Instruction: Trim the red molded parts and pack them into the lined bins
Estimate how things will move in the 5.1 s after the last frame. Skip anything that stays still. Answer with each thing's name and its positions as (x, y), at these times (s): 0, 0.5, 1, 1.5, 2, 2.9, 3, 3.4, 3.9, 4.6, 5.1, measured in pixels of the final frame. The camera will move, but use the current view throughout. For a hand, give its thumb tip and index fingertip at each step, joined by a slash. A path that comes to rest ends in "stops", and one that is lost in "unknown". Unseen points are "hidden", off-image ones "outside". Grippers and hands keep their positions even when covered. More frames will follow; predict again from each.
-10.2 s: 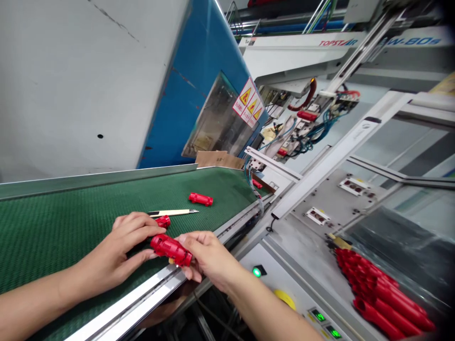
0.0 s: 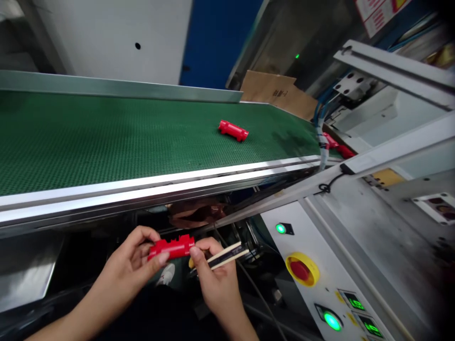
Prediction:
red molded tube part: (172, 248) (158, 269) (148, 286) (141, 295) (151, 268) (147, 264) (147, 263) (144, 269) (137, 275) (134, 281) (133, 280)
cream utility knife: (222, 258) (231, 302) (213, 316) (209, 324) (200, 315) (198, 310) (199, 309) (182, 312) (223, 292) (196, 306) (207, 305)
left hand: (168, 254)/(158, 244) (172, 251)/(180, 253) (151, 260)/(167, 266) (150, 262)/(161, 282) (148, 265)/(158, 253) (144, 263)/(153, 249) (144, 262)/(153, 249) (145, 255)/(159, 247) (141, 245)/(159, 251) (142, 245)/(153, 268) (141, 248)/(154, 262)
right hand: (195, 248)/(192, 257) (187, 273)/(183, 264) (171, 299)/(169, 286) (165, 305)/(163, 292) (174, 291)/(171, 279) (165, 295)/(164, 273) (167, 291)/(166, 271) (169, 287)/(155, 283) (183, 279)/(181, 266) (155, 298)/(154, 278) unknown

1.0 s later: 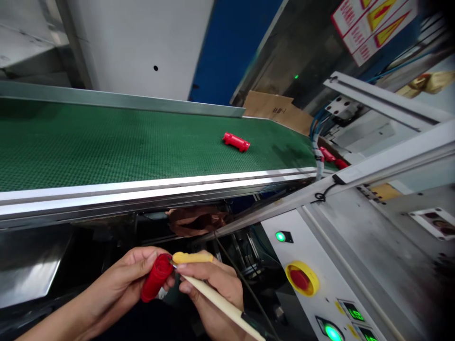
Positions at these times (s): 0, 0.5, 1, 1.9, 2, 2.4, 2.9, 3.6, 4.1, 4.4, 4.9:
red molded tube part: (157, 277) (151, 284) (161, 261) (157, 256) (157, 256) (154, 261) (148, 266) (144, 272) (144, 270) (143, 271) (153, 253)
cream utility knife: (217, 301) (213, 306) (205, 302) (204, 295) (205, 295) (189, 300) (226, 279) (203, 289) (212, 289) (218, 290) (234, 273)
left hand: (161, 253)/(174, 261) (160, 255)/(168, 275) (159, 256)/(166, 248) (156, 254)/(163, 244) (156, 253)/(163, 244) (157, 248)/(167, 243) (153, 238)/(166, 247) (153, 239)/(161, 262) (152, 242)/(162, 257) (155, 238)/(162, 263) (151, 243)/(165, 235)
right hand: (180, 286)/(180, 272) (175, 290)/(174, 277) (181, 281)/(180, 267) (174, 281)/(175, 262) (176, 278)/(176, 262) (177, 278)/(165, 273) (191, 267)/(189, 256) (168, 281)/(167, 264) unknown

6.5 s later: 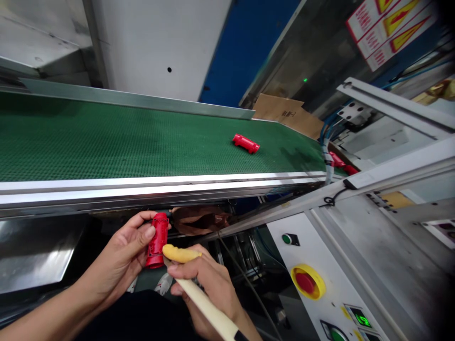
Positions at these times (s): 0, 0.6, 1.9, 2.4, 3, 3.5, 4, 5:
red molded tube part: (157, 241) (159, 242) (160, 244) (175, 247) (172, 257) (173, 255) (171, 254) (178, 247)
cream utility knife: (205, 305) (211, 303) (226, 286) (220, 287) (217, 300) (220, 300) (217, 297) (258, 256)
left hand: (159, 228)/(160, 216) (162, 227)/(164, 217) (164, 226)/(167, 220) (165, 244)/(173, 236) (172, 251)/(173, 250) (168, 253)/(170, 250) (170, 253)/(171, 248) (160, 238)/(169, 228)
right hand: (176, 284)/(166, 277) (172, 288)/(168, 274) (197, 258)/(193, 251) (187, 261)/(185, 249) (185, 266)/(180, 262) (190, 271)/(185, 264) (185, 267)/(182, 257) (233, 246)/(226, 244)

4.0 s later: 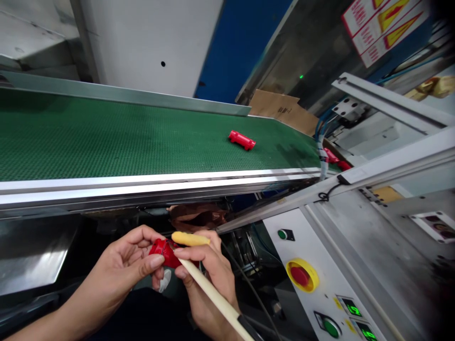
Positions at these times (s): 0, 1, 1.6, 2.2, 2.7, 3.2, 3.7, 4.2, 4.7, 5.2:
red molded tube part: (166, 253) (173, 246) (151, 249) (153, 237) (156, 237) (156, 248) (157, 256) (163, 252) (160, 247) (160, 249)
cream utility knife: (213, 295) (253, 252) (209, 296) (225, 284) (216, 296) (218, 262) (219, 240) (226, 280) (203, 289) (199, 293)
left hand: (165, 251)/(166, 247) (155, 237)/(164, 227) (167, 258)/(163, 238) (158, 243)/(160, 226) (157, 239)/(166, 227) (155, 235)/(173, 229) (159, 237)/(182, 239) (160, 248)/(164, 231) (164, 255)/(161, 238) (164, 257)/(161, 243)
right hand: (180, 265)/(176, 256) (228, 243)/(222, 241) (189, 272)/(181, 253) (193, 269)/(192, 254) (178, 279)/(174, 272) unknown

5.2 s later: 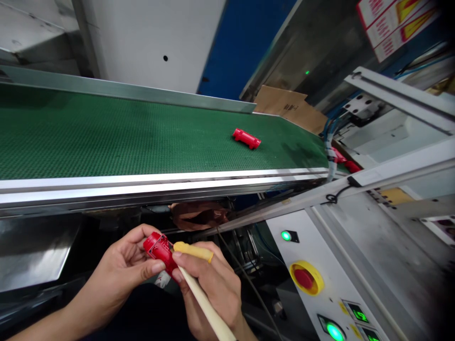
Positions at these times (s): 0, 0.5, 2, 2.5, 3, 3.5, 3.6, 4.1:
red molded tube part: (162, 253) (163, 256) (163, 257) (165, 264) (160, 257) (160, 248) (159, 246) (156, 248)
cream utility knife: (203, 302) (209, 303) (201, 306) (227, 252) (242, 279) (240, 269) (241, 273) (233, 256)
left hand: (166, 260)/(163, 245) (164, 263)/(163, 247) (166, 261)/(164, 243) (159, 252)/(173, 233) (158, 240)/(173, 229) (155, 238)/(161, 219) (153, 239)/(156, 215) (158, 258)/(147, 230)
right hand: (185, 273)/(174, 258) (183, 276)/(175, 261) (179, 275)/(172, 264) (216, 247)/(205, 245) (201, 260)/(197, 254) (198, 254)/(193, 253) (199, 253)/(193, 254) (191, 245)/(194, 256)

